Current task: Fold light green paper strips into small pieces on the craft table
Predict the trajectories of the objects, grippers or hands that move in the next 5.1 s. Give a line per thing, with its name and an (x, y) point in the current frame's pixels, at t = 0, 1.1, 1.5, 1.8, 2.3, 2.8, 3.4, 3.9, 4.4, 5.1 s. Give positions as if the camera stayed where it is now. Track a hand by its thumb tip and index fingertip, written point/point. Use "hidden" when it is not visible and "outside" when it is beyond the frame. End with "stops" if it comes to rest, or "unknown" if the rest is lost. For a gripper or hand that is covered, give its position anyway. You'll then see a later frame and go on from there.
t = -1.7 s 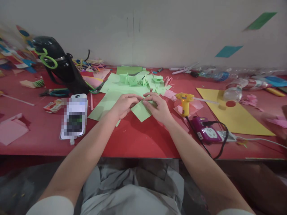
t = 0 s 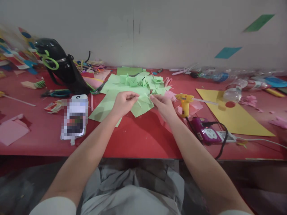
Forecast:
small creased light green paper square: (141, 105) (142, 107) (141, 103) (141, 104) (142, 104) (143, 106) (145, 108) (146, 108) (146, 107) (143, 107)
left hand: (140, 98)/(140, 97) (143, 101)/(140, 97) (139, 98)/(136, 94) (144, 99)/(141, 97) (142, 98)/(137, 96) (144, 98)/(140, 98) (144, 98)/(141, 102) (145, 99)/(143, 103) (146, 102)/(143, 103) (147, 102)/(143, 104)
right hand: (150, 96)/(149, 98) (150, 95)/(148, 102) (149, 97)/(148, 103) (147, 99)/(148, 104) (149, 98)/(150, 104) (149, 97)/(149, 104) (150, 97)/(151, 104) (151, 96)/(151, 103) (152, 95)/(151, 102) (147, 99)/(147, 103)

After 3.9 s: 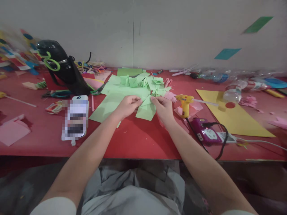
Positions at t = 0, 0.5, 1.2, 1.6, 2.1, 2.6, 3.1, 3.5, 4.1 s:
small creased light green paper square: (146, 109) (146, 108) (144, 107) (141, 107) (143, 108) (142, 113) (141, 117) (143, 118) (143, 110)
left hand: (146, 100)/(143, 103) (147, 103)/(144, 104) (148, 102)/(143, 105) (143, 101)/(134, 106) (147, 103)/(140, 107) (148, 107)/(143, 110) (149, 112)/(140, 114) (150, 112)/(140, 114) (145, 104)/(135, 109)
right hand: (151, 97)/(151, 103) (152, 96)/(151, 103) (147, 100)/(147, 103) (149, 100)/(148, 102) (146, 102)/(149, 106) (145, 104)/(146, 105) (145, 103)/(146, 105) (145, 102)/(146, 104) (148, 100)/(147, 103)

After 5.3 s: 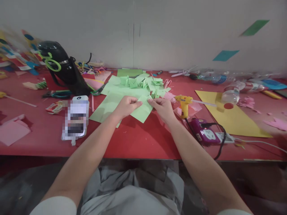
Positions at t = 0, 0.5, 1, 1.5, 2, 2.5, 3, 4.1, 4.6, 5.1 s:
small creased light green paper square: (143, 109) (142, 108) (145, 109) (145, 101) (144, 117) (145, 107) (146, 109) (147, 103) (149, 100) (147, 105)
left hand: (143, 103)/(132, 107) (143, 101)/(131, 106) (146, 103)/(134, 108) (142, 105)/(146, 102) (143, 107)/(143, 105) (138, 104)/(139, 98) (142, 108)/(138, 103) (142, 104)/(143, 103) (145, 106)/(148, 102) (142, 104)/(144, 102)
right hand: (148, 99)/(149, 106) (150, 98)/(149, 103) (152, 97)/(152, 104) (147, 96)/(144, 102) (146, 112)/(144, 110) (149, 108)/(151, 102) (151, 106)/(153, 105) (151, 105)/(152, 107) (149, 108)/(145, 103) (148, 110)/(146, 101)

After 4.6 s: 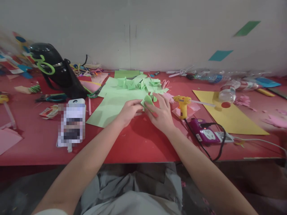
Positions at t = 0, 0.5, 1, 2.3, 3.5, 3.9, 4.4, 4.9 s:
small creased light green paper square: (147, 102) (146, 107) (146, 107) (155, 106) (148, 107) (151, 106) (150, 107) (151, 109)
left hand: (144, 108)/(146, 104) (141, 106)/(142, 104) (141, 107)/(144, 104) (148, 113)/(153, 104) (142, 107)/(145, 104) (144, 106)/(146, 104) (144, 110)/(145, 107) (144, 113)/(146, 110)
right hand: (147, 109)/(144, 104) (146, 112)/(144, 103) (147, 113)/(148, 101) (154, 110)/(152, 106) (147, 114)/(149, 99) (150, 107)/(149, 104) (148, 109)/(148, 107) (146, 114)/(149, 112)

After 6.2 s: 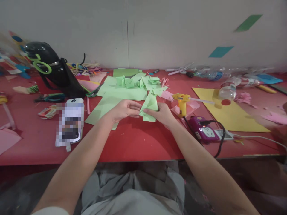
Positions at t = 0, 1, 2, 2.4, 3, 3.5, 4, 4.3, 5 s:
small creased light green paper square: (149, 107) (147, 105) (144, 101) (143, 101) (146, 101) (143, 103) (143, 105) stops
left hand: (142, 113)/(144, 108) (141, 104)/(140, 102) (140, 101)/(138, 99) (143, 104)/(139, 98) (141, 105)/(142, 104) (138, 104)/(143, 108) (142, 104)/(141, 99) (142, 103)/(141, 100) (145, 103)/(142, 101)
right hand: (144, 110)/(146, 110) (147, 105)/(147, 106) (149, 104)/(148, 102) (148, 105)/(148, 103) (151, 103)/(148, 106) (146, 106)/(146, 107) (146, 108)/(146, 106) (145, 108)/(146, 109) (146, 107)/(145, 105)

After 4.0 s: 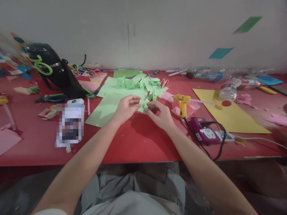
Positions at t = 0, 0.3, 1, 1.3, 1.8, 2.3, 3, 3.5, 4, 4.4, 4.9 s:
small creased light green paper square: (143, 106) (144, 106) (144, 106) (143, 106) (143, 105) (145, 101) (145, 110) (143, 103) (139, 110) (136, 114) (139, 115)
left hand: (142, 105)/(141, 100) (143, 104)/(141, 101) (145, 104)/(142, 102) (143, 103)/(140, 100) (141, 99)/(138, 98) (141, 98)/(139, 94) (142, 111)/(139, 107) (141, 103)/(137, 99) (144, 112)/(143, 102) (144, 110)/(143, 109) (142, 105)/(140, 108)
right hand: (146, 109)/(147, 107) (146, 109)/(147, 110) (146, 107)/(145, 106) (145, 108)/(141, 104) (142, 110)/(140, 104) (148, 103)/(145, 104) (143, 112)/(143, 113) (145, 107)/(146, 113) (141, 115)/(144, 119) (142, 113)/(145, 117) (143, 111)/(146, 114)

